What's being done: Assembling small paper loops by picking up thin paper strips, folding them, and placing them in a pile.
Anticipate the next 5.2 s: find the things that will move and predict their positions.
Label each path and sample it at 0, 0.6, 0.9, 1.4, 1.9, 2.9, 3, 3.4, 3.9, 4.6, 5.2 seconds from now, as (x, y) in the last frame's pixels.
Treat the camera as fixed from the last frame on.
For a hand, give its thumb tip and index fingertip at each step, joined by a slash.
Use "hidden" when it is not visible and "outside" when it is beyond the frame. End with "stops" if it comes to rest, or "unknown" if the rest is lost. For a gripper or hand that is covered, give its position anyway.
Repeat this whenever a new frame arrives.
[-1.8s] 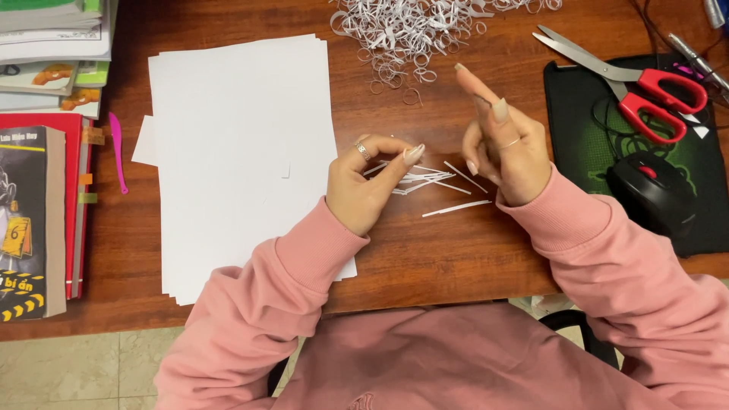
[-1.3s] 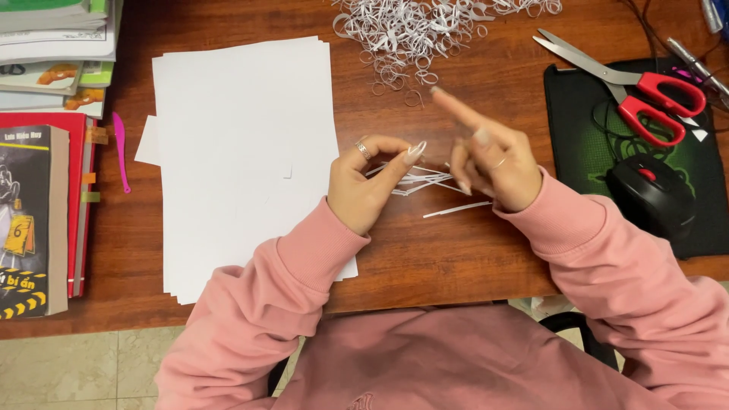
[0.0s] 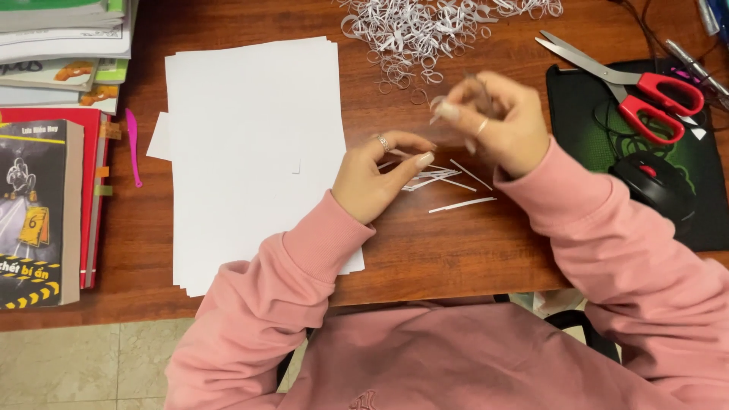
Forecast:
thin metal curling tool: (481, 91) (492, 81) (498, 97) (503, 98) (502, 108) (444, 149) (441, 149) (493, 99) (490, 97) (442, 151) (463, 119)
thin white paper strips: hidden (419, 173) (431, 139) (437, 135) (442, 143) (442, 116) (451, 131) (435, 143) (431, 145) (429, 142) (438, 126)
left hand: (428, 159)/(430, 150) (414, 169)/(398, 169) (410, 151)/(406, 144) (413, 148)/(410, 141) (428, 153)/(429, 142) (422, 148)/(422, 142) (425, 149)/(424, 143) (423, 147)/(422, 149) (425, 148)/(425, 151) (427, 148)/(428, 144) (423, 150)/(425, 149)
right hand: (442, 110)/(449, 108) (462, 93)/(462, 55) (474, 100)/(457, 94) (465, 113)/(465, 107) (466, 131)/(468, 125) (457, 147)/(414, 124) (450, 148)/(413, 131) (502, 96)/(471, 60) (497, 92)/(468, 65) (443, 152)/(414, 123) (469, 117)/(442, 93)

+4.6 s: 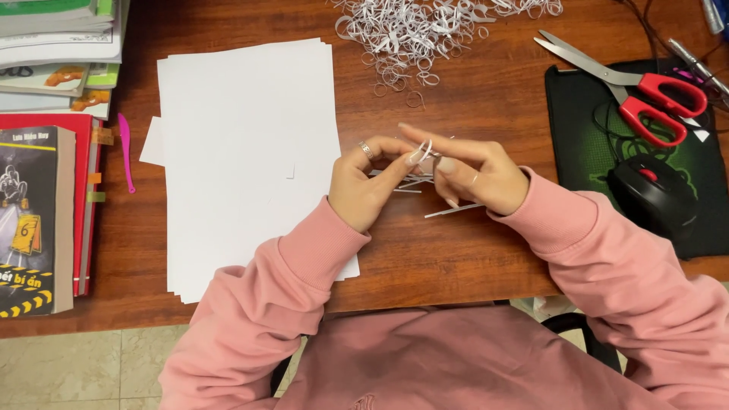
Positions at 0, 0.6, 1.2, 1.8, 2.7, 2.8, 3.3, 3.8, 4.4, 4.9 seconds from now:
thin metal curling tool: (436, 159) (458, 126) (481, 100) (455, 139) (475, 116) (441, 155) (466, 138) (453, 140) (462, 67) (462, 142)
thin white paper strips: (423, 150) (433, 133) (429, 129) (416, 148) (420, 152) (419, 153) (423, 161) (415, 164) hidden hidden
thin white paper strips: hidden hidden hidden hidden hidden hidden hidden hidden (413, 177) (415, 159)
left hand: (421, 156)/(422, 152) (418, 158)/(419, 157) (418, 159)/(418, 161) (415, 154)/(418, 151) (415, 159)/(415, 159) (418, 158)/(419, 156) (422, 165)/(424, 163) (420, 174)/(425, 168) (400, 179)/(387, 180) (413, 161)/(403, 157)
right hand: (437, 161)/(408, 131) (464, 124)/(437, 99) (488, 100)/(459, 73) (465, 139)/(432, 107) (484, 119)/(446, 85) (444, 156)/(414, 124) (438, 158)/(425, 135) (420, 166)/(420, 155) (433, 89)/(445, 28) (430, 159)/(427, 144)

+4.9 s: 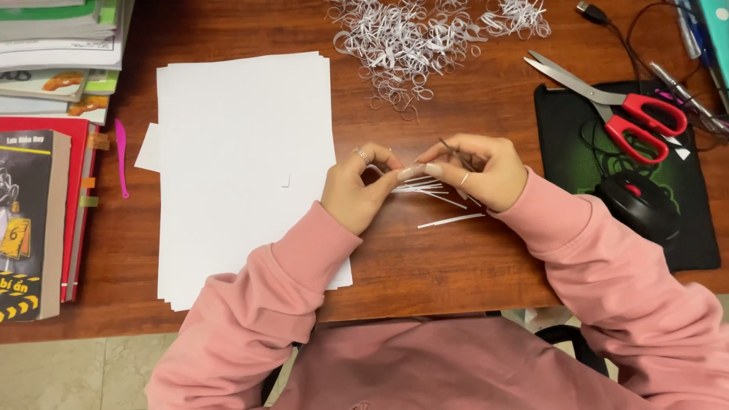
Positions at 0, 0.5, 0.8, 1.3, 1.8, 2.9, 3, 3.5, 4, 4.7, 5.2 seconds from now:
thin metal curling tool: (458, 155) (504, 119) (503, 127) (489, 127) (438, 159) (442, 156) (462, 132) (466, 124) (475, 120) (433, 168) (431, 167)
thin white paper strips: (412, 171) (437, 153) (439, 156) (430, 141) (421, 162) (423, 154) (433, 143) (429, 140) (426, 161) (418, 162) (415, 163)
right hand: (427, 171)/(424, 156) (468, 134)/(470, 132) (467, 141)/(468, 140) (474, 140)/(449, 113) (442, 158)/(411, 145) (447, 151)/(419, 135) (470, 128)/(439, 107) (479, 122)/(447, 98) (489, 116)/(456, 90) (439, 168)/(409, 144) (439, 164)/(409, 150)

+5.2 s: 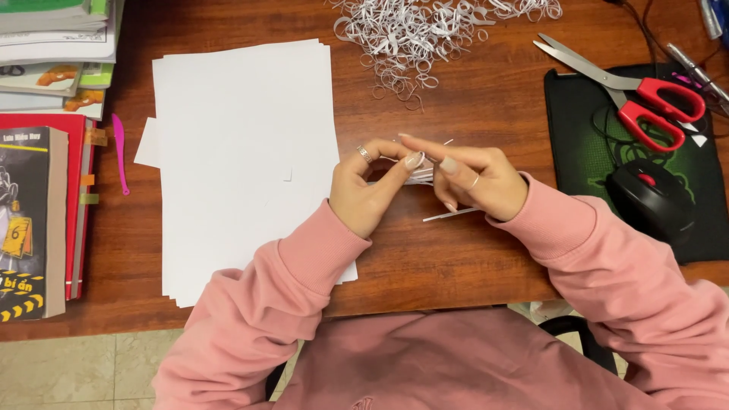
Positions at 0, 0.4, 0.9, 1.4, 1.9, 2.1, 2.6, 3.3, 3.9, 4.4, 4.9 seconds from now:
thin metal curling tool: (434, 161) (473, 142) (482, 63) (463, 138) (448, 196) (455, 185) (474, 154) (503, 132) (441, 169) (441, 176) (477, 139)
thin white paper strips: (417, 157) (421, 165) (428, 72) hidden hidden hidden hidden hidden hidden hidden hidden
thin white paper strips: hidden hidden hidden (396, 185) (403, 179) (419, 180) (423, 168) (441, 161) (433, 171) stops
left hand: (415, 159)/(414, 156) (420, 167)/(419, 165) (376, 144)/(381, 138) (399, 212)/(375, 148) (402, 198)/(392, 155) (406, 186)/(392, 183) (419, 169)/(404, 168) (424, 174)/(422, 173) (425, 169)/(423, 168) (422, 164)/(418, 164) (420, 164)/(418, 165)
right hand: (442, 158)/(411, 143) (443, 166)/(433, 123) (427, 68)/(442, 65) (462, 186)/(454, 135) (437, 209)/(434, 165) (442, 167)/(437, 130) (435, 168)/(433, 152) (458, 142)/(458, 139) (446, 169)/(416, 148) (445, 179)/(414, 140) (489, 145)/(459, 99)

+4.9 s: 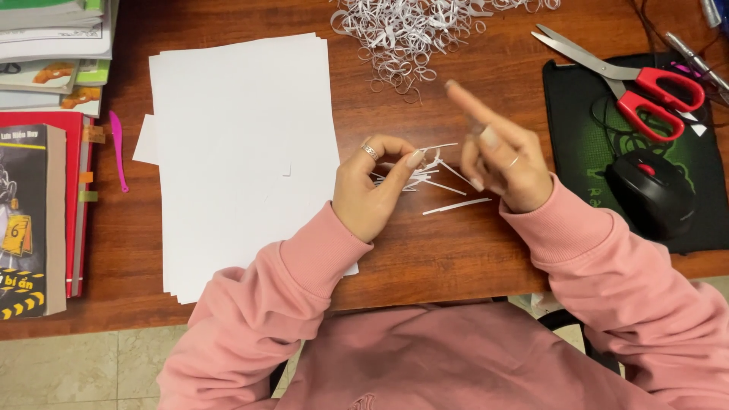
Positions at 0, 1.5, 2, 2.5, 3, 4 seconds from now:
thin metal curling tool: (475, 129) (451, 159) (442, 164) (437, 167) (442, 165) (468, 150)
right hand: (487, 133)/(456, 89) (458, 163)/(429, 120) (448, 173)/(421, 124) (446, 176)/(416, 133) (449, 173)/(419, 127) (440, 175)/(430, 133)

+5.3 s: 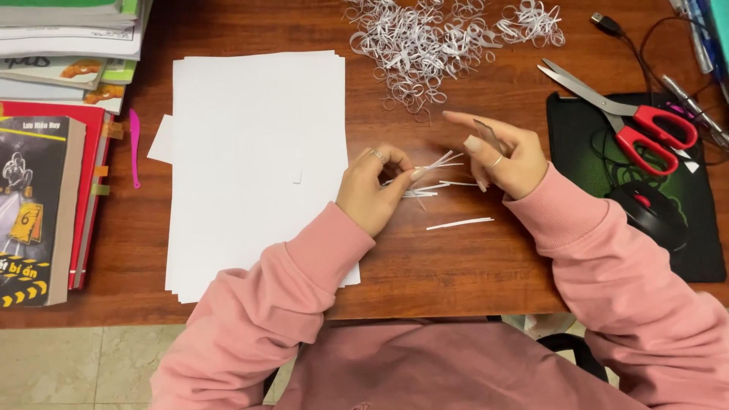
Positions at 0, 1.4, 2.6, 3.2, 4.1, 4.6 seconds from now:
thin metal curling tool: (489, 136) (492, 143) (474, 133) (465, 156) (447, 171) (456, 165)
thin white paper strips: (436, 164) (442, 141) (448, 144) (434, 144) (435, 157) (435, 155)
left hand: (421, 175)/(409, 172) (421, 158)/(425, 161) (427, 163)/(432, 168) (415, 153)/(422, 157) (421, 159)/(428, 161) (421, 160)/(427, 162)
right hand: (465, 140)/(449, 115) (508, 135)/(452, 122) (484, 134)/(454, 111) (475, 156)/(441, 131) (452, 174)/(422, 143) (463, 165)/(431, 130)

